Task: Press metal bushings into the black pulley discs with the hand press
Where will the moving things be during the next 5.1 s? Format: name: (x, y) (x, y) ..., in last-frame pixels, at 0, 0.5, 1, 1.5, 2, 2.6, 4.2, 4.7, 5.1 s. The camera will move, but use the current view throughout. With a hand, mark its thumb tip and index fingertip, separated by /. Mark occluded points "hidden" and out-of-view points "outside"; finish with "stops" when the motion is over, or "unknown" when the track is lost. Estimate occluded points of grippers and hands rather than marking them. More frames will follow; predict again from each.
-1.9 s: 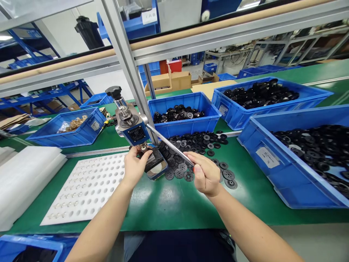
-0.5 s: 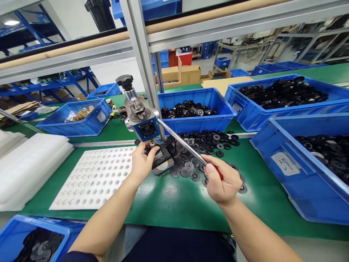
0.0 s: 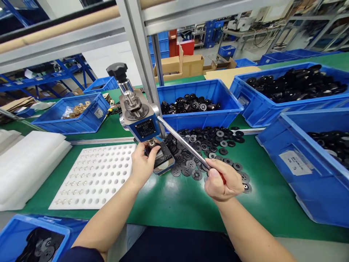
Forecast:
steel press lever with red knob: (190, 148) (209, 136) (201, 65) stops
black pulley and metal bushing assembly: (151, 148) (147, 150) (178, 188) (176, 191) (176, 193) (174, 193) hidden hidden hidden
left hand: (156, 146)/(152, 144) (153, 148)/(149, 147) (176, 190)/(177, 188) (176, 191)/(178, 188) (176, 191)/(176, 190) (175, 192)/(174, 191) (176, 193)/(175, 190) (109, 151)/(104, 148) unknown
right hand: (213, 170)/(207, 161) (255, 178)/(253, 149) (186, 184)/(179, 186) (183, 192)/(179, 189) (183, 193)/(179, 191) (181, 194)/(179, 192) (207, 176)/(209, 166) (209, 177)/(212, 169) (219, 175)/(216, 172)

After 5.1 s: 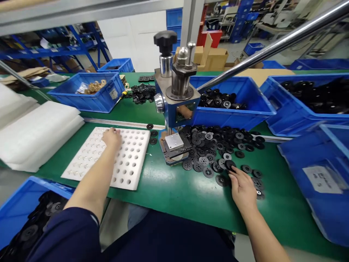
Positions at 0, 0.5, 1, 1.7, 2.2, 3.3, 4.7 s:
small metal bushing cylinder: hidden (112, 131) (116, 131) (183, 184) (182, 181) (175, 181) (175, 183)
black pulley disc: (230, 165) (233, 176) (231, 171) (191, 180) (187, 179) (180, 177) (182, 180)
right hand: (232, 177)/(228, 173) (233, 176)/(229, 175) (231, 174)/(231, 169) (192, 180)/(189, 175) (193, 184)/(187, 175) (228, 158)/(228, 152) (193, 187)/(194, 178)

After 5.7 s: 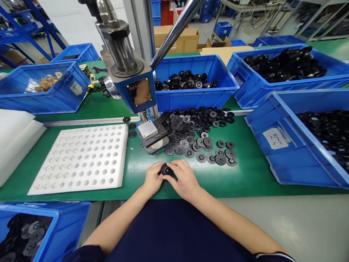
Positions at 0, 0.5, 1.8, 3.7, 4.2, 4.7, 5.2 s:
steel press lever with red knob: (176, 33) (176, 33) (176, 33) (213, 112) (198, 114) (197, 117) (190, 118)
small metal bushing cylinder: hidden hidden (140, 120) (148, 117) (147, 120) stops
black pulley disc: (165, 169) (164, 168) (143, 125) (149, 122) (147, 125) stops
small black pulley disc: (168, 171) (167, 170) (143, 128) (149, 124) (148, 127) stops
left hand: (167, 170)/(170, 167) (165, 169)/(169, 166) (148, 122)/(142, 120) (153, 122)/(153, 119) (152, 122)/(151, 120) (151, 121)/(149, 119) (150, 123)/(149, 122)
right hand: (164, 175)/(165, 165) (163, 173)/(164, 164) (181, 163)/(178, 161) (261, 127)/(256, 130) (235, 139)/(228, 131) (229, 141)/(227, 123) (216, 145)/(213, 132)

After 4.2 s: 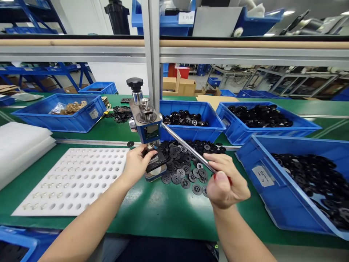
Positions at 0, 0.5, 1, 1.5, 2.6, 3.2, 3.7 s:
steel press lever with red knob: (191, 149) (188, 151) (183, 154) (188, 154) (174, 83) stops
small metal bushing cylinder: (150, 148) (150, 148) (150, 149) (149, 148) (145, 181) hidden hidden
black pulley disc: (150, 151) (149, 152) (150, 152) (149, 151) (153, 181) (159, 205) (162, 208)
small black pulley disc: (151, 154) (150, 153) (151, 154) (149, 153) (156, 182) (160, 204) (164, 209)
left hand: (154, 150)/(153, 148) (154, 149)/(152, 147) (153, 150)/(152, 150) (154, 149)/(151, 149) (149, 183)/(151, 176) (155, 205)/(160, 202) (158, 206)/(162, 205)
right hand: (217, 171)/(211, 165) (214, 173)/(209, 159) (205, 175)/(201, 164) (204, 170)/(208, 157) (177, 202)/(182, 174) (163, 212)/(162, 199) (167, 208)/(169, 211)

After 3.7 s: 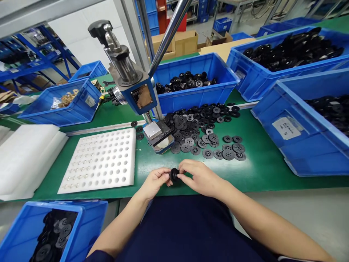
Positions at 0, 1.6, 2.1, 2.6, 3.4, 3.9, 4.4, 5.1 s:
small metal bushing cylinder: hidden hidden hidden hidden hidden (79, 178) (111, 167) (169, 161)
black pulley disc: hidden hidden hidden hidden (180, 144) (181, 148) (179, 148) (172, 159)

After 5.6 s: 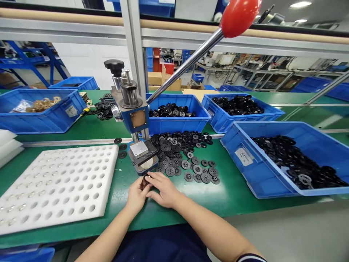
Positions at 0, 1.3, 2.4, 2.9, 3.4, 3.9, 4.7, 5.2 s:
small metal bushing cylinder: (144, 182) (144, 186) (145, 188) (145, 188) (145, 188) (145, 187) (145, 187) (141, 196)
black pulley disc: (147, 178) (149, 182) (149, 183) (150, 183) (150, 183) (150, 183) (151, 183) (145, 191)
small black pulley disc: hidden hidden hidden hidden hidden hidden (195, 159) (165, 190)
left hand: (150, 183)/(148, 185) (151, 184)/(152, 185) (152, 184)/(151, 186) (152, 184)/(151, 186) (152, 184)/(152, 187) (152, 184)/(152, 186) (152, 184)/(152, 186) (148, 195)/(149, 196)
right hand: (145, 197)/(144, 177) (195, 159)/(193, 157) (182, 183)/(180, 182) (178, 169)/(176, 170) (177, 175)/(176, 170) (175, 176)/(173, 170) (189, 159)/(191, 156) (160, 196)/(163, 183)

